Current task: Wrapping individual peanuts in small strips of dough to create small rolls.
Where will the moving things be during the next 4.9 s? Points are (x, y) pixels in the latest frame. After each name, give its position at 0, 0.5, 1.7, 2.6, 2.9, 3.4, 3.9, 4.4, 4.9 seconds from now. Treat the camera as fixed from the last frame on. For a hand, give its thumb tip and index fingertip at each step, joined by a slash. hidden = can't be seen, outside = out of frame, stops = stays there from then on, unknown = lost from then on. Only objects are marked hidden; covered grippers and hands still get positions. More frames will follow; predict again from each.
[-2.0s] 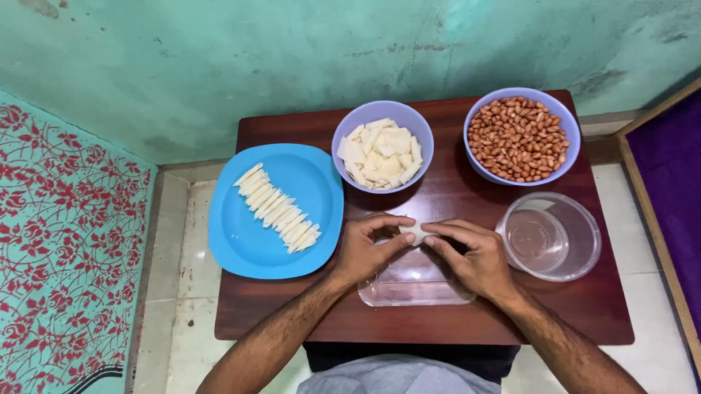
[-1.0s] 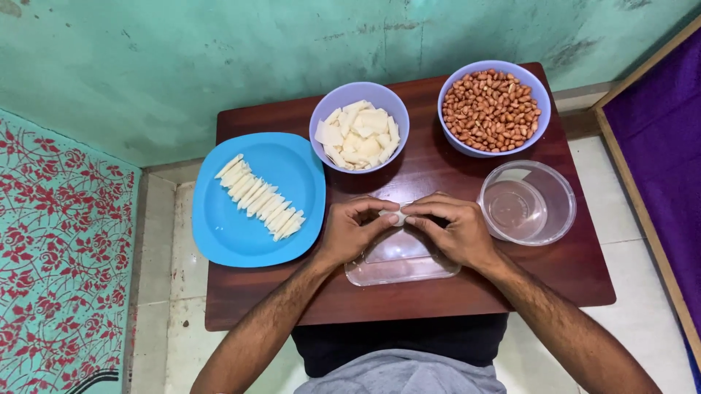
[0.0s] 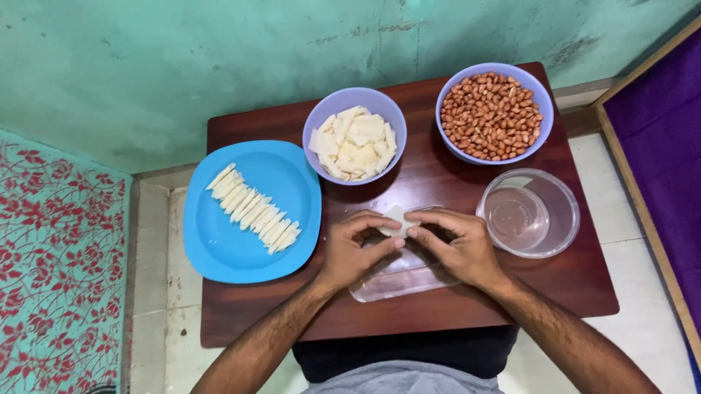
small white dough wrapper: (395, 221) (396, 232) (409, 246) (392, 243) stops
left hand: (404, 242)/(400, 223) (396, 236)/(397, 217) (399, 262)/(412, 251) (390, 264)/(384, 259) (387, 261)/(382, 257) (385, 261)/(382, 261) (385, 258)/(379, 261) (386, 256)/(379, 260) (386, 254)/(391, 249)
right hand: (411, 230)/(407, 218) (413, 238)/(406, 233) (480, 133)/(484, 137) (400, 259)/(400, 254) (398, 262)/(396, 257) (392, 266)/(397, 266) (393, 258)/(389, 258) (393, 256)/(396, 257) (393, 255)/(396, 253)

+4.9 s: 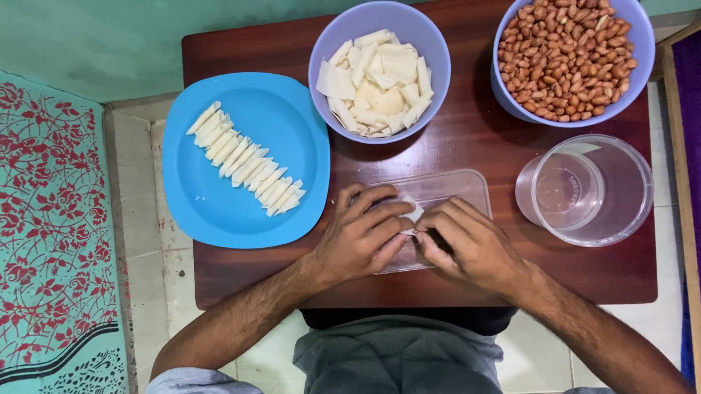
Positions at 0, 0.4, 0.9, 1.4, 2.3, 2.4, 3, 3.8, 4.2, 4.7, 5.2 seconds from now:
small white dough wrapper: (413, 216) (411, 231) (398, 229) (401, 219) (395, 223) (396, 225) (404, 214) (412, 211) stops
left hand: (407, 232)/(412, 226) (399, 228)/(409, 230) (398, 223)/(402, 220) (392, 219)/(395, 210) (391, 209)/(393, 202) (395, 210)/(396, 205) (395, 215)/(390, 208) (403, 233)/(401, 231) stops
right hand: (417, 235)/(419, 233) (417, 230)/(420, 235) (401, 223)/(397, 219) (414, 202)/(407, 205) (410, 223)/(407, 211) (403, 231)/(401, 218) (417, 205)/(416, 201) (430, 225)/(423, 218) (417, 232)/(409, 230) (417, 233)/(413, 227) (415, 236)/(418, 232)

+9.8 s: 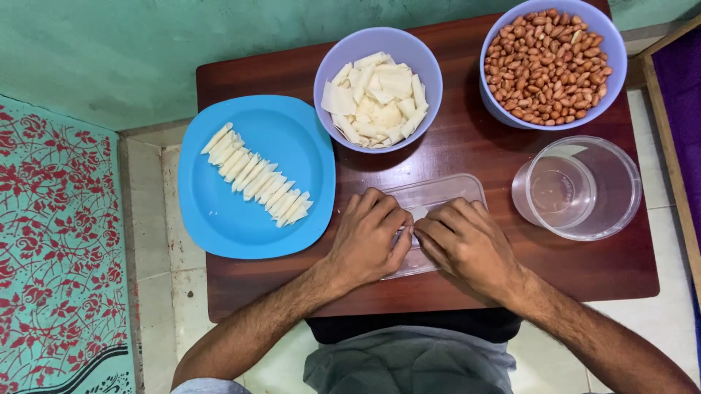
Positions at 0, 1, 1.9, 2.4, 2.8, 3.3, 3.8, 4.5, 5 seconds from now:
small white dough wrapper: (417, 216) (414, 220) (416, 214) (413, 219) (413, 215) (414, 211) (412, 214) (404, 222) (416, 224)
right hand: (418, 231)/(422, 230) (425, 227)/(424, 221) (424, 224)/(422, 222) (418, 222)/(417, 213) (421, 216)/(418, 214) (422, 213)/(421, 209) (418, 217)/(417, 211) (410, 226)/(403, 220) (419, 226)/(415, 221)

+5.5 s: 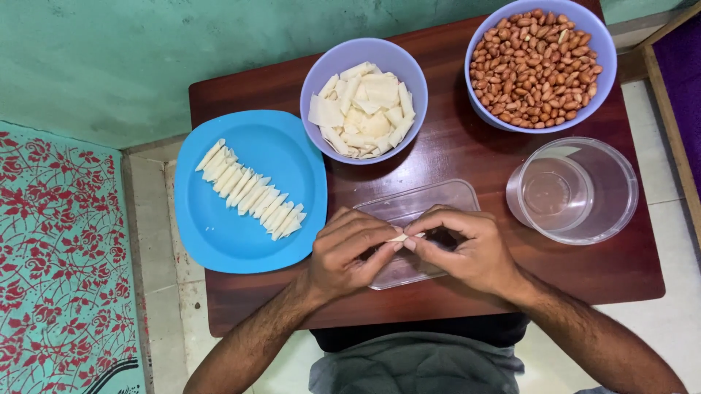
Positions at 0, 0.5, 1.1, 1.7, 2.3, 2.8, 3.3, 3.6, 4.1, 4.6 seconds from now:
small white dough wrapper: (401, 238) (388, 239) (387, 240) (384, 232) (382, 235) (367, 228) (360, 220) (370, 219) (371, 225) (371, 226)
left hand: (400, 239)/(402, 238) (397, 249)/(390, 219) (388, 248)/(382, 217) (383, 238)/(375, 206) (383, 241)/(375, 207) (373, 229)/(368, 206) (367, 225)/(355, 202) (373, 227)/(356, 201) (384, 232)/(366, 215) (384, 230)/(360, 205)
right hand: (408, 241)/(405, 235) (396, 251)/(396, 243) (496, 249)/(547, 202) (460, 243)/(447, 246) (403, 243)/(395, 252) (383, 261)/(380, 221) (403, 184)/(400, 178) (386, 234)/(379, 202) (387, 227)/(385, 220) (388, 229)/(387, 223)

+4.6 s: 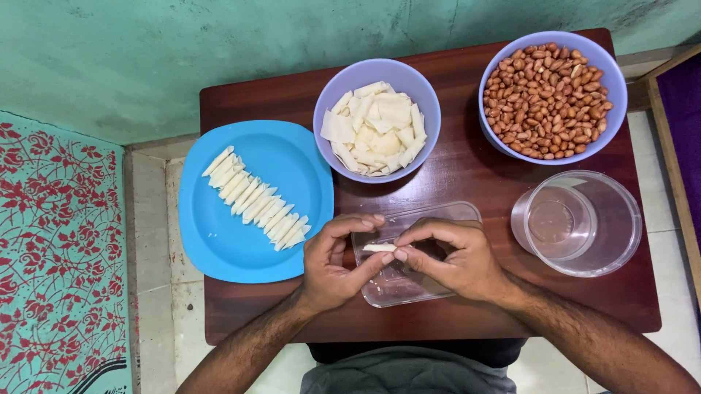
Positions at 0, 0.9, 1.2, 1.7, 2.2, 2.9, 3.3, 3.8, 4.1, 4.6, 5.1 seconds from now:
small white dough wrapper: (380, 248) (377, 243) (382, 247) (390, 249) (390, 250) (378, 245) (393, 246) (394, 259) (392, 261) (399, 260) (401, 252)
left hand: (393, 254)/(370, 228) (390, 251)/(386, 236) (392, 249)/(388, 241) (385, 253)/(387, 252) (390, 250)/(389, 250) (390, 254)/(380, 231) (388, 256)/(395, 254) (389, 280)/(386, 283) (393, 279)/(391, 275) (385, 280)/(392, 276) (387, 271)/(391, 269)

